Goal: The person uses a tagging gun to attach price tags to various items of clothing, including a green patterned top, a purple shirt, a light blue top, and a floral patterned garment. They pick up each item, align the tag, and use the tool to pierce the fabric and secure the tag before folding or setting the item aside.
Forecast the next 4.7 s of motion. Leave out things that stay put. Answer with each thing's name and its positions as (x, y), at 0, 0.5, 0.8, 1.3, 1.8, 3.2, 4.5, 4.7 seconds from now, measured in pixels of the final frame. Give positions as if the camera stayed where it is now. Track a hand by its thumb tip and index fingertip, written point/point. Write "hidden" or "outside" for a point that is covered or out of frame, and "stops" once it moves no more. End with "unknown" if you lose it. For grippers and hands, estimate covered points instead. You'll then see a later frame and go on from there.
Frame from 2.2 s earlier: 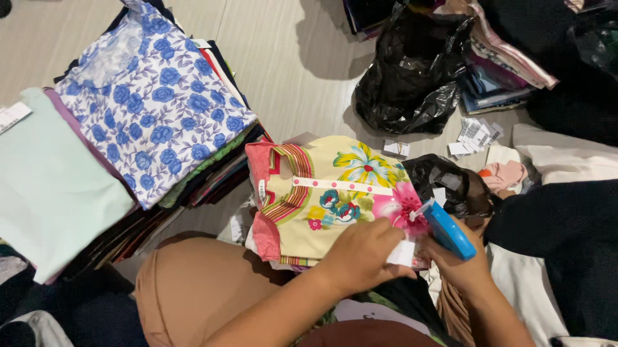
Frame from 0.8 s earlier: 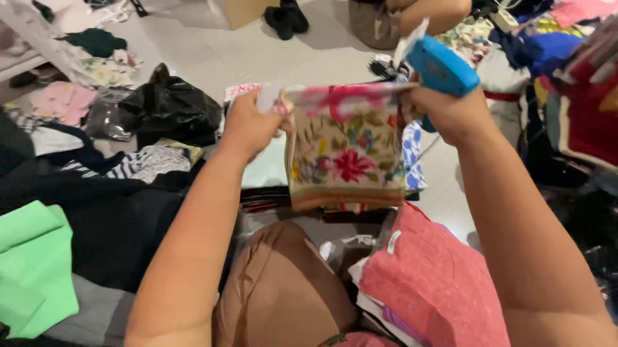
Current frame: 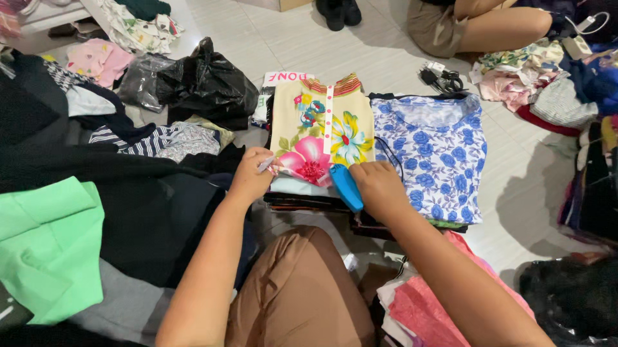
blue tagging gun: (346, 187) (398, 270) (443, 308) (427, 330) (440, 322) (513, 340) (483, 327) (483, 328)
coral pink top: (449, 304) (449, 304) (449, 304) (449, 304) (449, 304) (449, 304) (502, 327) (501, 327)
bunch of white price tags: (265, 165) (325, 258) (357, 274) (361, 279) (379, 290) (377, 291) (435, 280) (437, 283)
white barcode price tag: hidden hidden hidden (395, 284) (404, 290) hidden (450, 293) (449, 295)
left hand: (280, 168)/(285, 166) (325, 248)/(343, 239) (373, 273)/(377, 268) (395, 291)/(390, 287) (398, 296)/(383, 313) (389, 292)/(399, 279) (446, 285)/(448, 283) (449, 287)/(451, 285)
right hand: (358, 185)/(353, 179) (393, 284)/(386, 264) (420, 316)/(418, 304) (406, 326)/(411, 320) (410, 328)/(408, 307) outside/(480, 338) (461, 328)/(450, 319) (461, 330)/(450, 321)

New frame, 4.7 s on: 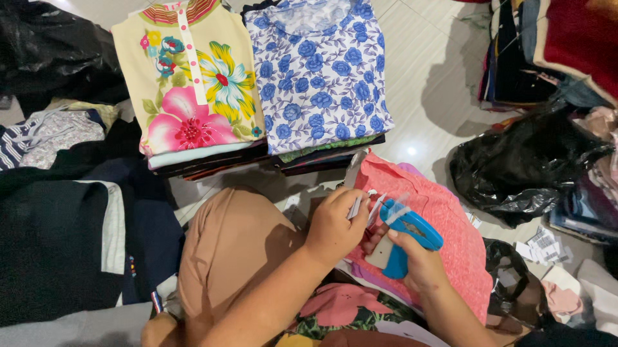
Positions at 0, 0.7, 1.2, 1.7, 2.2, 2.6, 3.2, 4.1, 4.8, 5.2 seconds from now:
blue tagging gun: (410, 229) (407, 230) (406, 225) (520, 266) (497, 322) (535, 313) (560, 227) outside (278, 134) (337, 225)
coral pink top: (420, 227) (419, 227) (430, 232) (414, 238) (414, 238) (420, 239) (436, 232) outside (180, 90) (180, 90)
bunch of white price tags: (354, 207) (348, 203) (353, 194) (329, 172) (445, 279) (475, 313) (439, 290) outside (185, 217) (278, 238)
white barcode price tag: (375, 211) (375, 215) (375, 212) (364, 198) (364, 198) (364, 198) (355, 197) hidden hidden hidden
left hand: (365, 208)/(368, 204) (373, 205)/(371, 212) (371, 197)/(374, 201) (349, 174)/(344, 175) (467, 302)/(448, 286) (476, 329)/(480, 313) (470, 309)/(466, 297) outside (189, 214)/(185, 184) (288, 225)/(294, 207)
right hand: (391, 239)/(383, 233) (388, 241)/(386, 254) (390, 237)/(383, 226) (466, 263)/(472, 253) (469, 326)/(481, 320) (495, 310)/(500, 297) (473, 216)/(479, 208) outside (280, 153)/(269, 128) (314, 244)/(314, 229)

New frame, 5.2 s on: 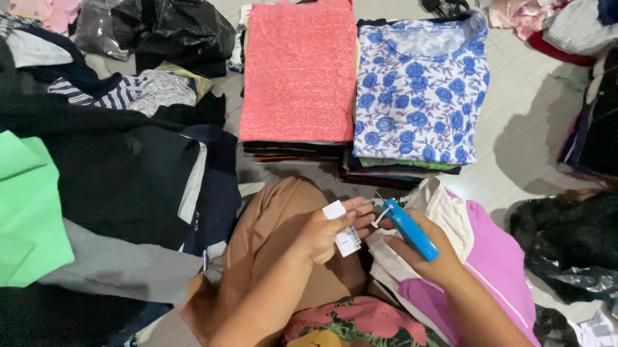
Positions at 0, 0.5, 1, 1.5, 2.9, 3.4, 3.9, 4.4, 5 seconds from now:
blue tagging gun: (411, 230) (398, 231) (408, 227) (412, 224) (445, 241) (502, 247) (539, 291) (518, 283) (512, 296)
purple and white zip top: (468, 265) (468, 265) (468, 265) (468, 265) (468, 265) (468, 265) (475, 258) (511, 261) (505, 252)
bunch of white price tags: (343, 229) (361, 234) (346, 229) (347, 222) (329, 212) (298, 219) (415, 198) (413, 232) hidden
white barcode price tag: hidden hidden (372, 220) (376, 223) (410, 213) (473, 213) (520, 260) (485, 255) (475, 261)
left hand: (358, 219)/(363, 205) (371, 231)/(374, 226) (376, 232)/(360, 226) (362, 232)/(362, 203) (341, 215)/(348, 217) (312, 219)/(315, 210) (434, 206)/(420, 207) (437, 223)/(424, 219) (429, 255)/(442, 243)
right hand: (384, 243)/(387, 229) (368, 242)/(383, 232) (376, 234)/(388, 229) (378, 235)/(386, 231) (418, 247)/(414, 235) (477, 247)/(473, 235) (512, 296)/(502, 276) (492, 289)/(485, 268) (483, 296)/(474, 279)

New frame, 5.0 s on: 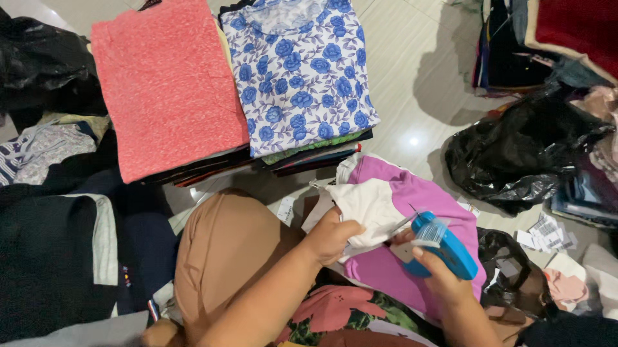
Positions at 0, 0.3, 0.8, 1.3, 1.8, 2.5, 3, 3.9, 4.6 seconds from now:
blue tagging gun: (442, 247) (444, 245) (445, 246) (442, 241) (440, 239) (436, 239) (434, 246) (431, 257) (537, 266)
purple and white zip top: (401, 222) (407, 221) (411, 223) (412, 221) (415, 220) (414, 220) (412, 219) (409, 219) (418, 233)
white barcode price tag: (404, 224) (404, 225) (405, 228) (399, 230) (403, 236) (401, 244) (397, 247) (394, 252) (406, 158)
left hand: (364, 231)/(375, 214) (367, 247)/(375, 218) (367, 253)/(379, 232) (362, 262)/(380, 222) (371, 242)/(382, 206) (383, 235)/(386, 206) (376, 226)/(377, 203) (355, 213)/(354, 200) (340, 158)/(344, 154)
right hand: (418, 256)/(407, 241) (420, 255)/(417, 240) (423, 255)/(419, 241) (419, 255)/(420, 246) (406, 257)/(412, 249) (407, 262)/(410, 255) (412, 265)/(408, 258) (404, 270)/(411, 289) (499, 269)/(503, 257)

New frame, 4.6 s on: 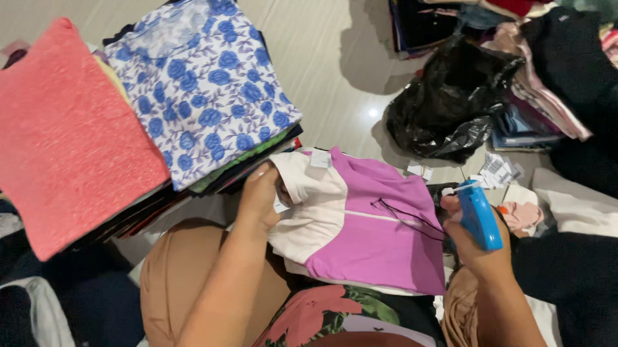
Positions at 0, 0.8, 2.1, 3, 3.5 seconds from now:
blue tagging gun: (479, 216) (500, 245) outside (203, 254) (237, 233)
purple and white zip top: (362, 220) (360, 217) outside (32, 158) (32, 158)
bunch of white price tags: (280, 202) (408, 264) hidden (191, 289) (227, 280)
left hand: (271, 167)/(275, 161) (411, 270)/(418, 259) unknown
right hand: (448, 228)/(449, 216) (462, 248)/(469, 238) outside (185, 301)/(186, 258) (218, 282)/(224, 252)

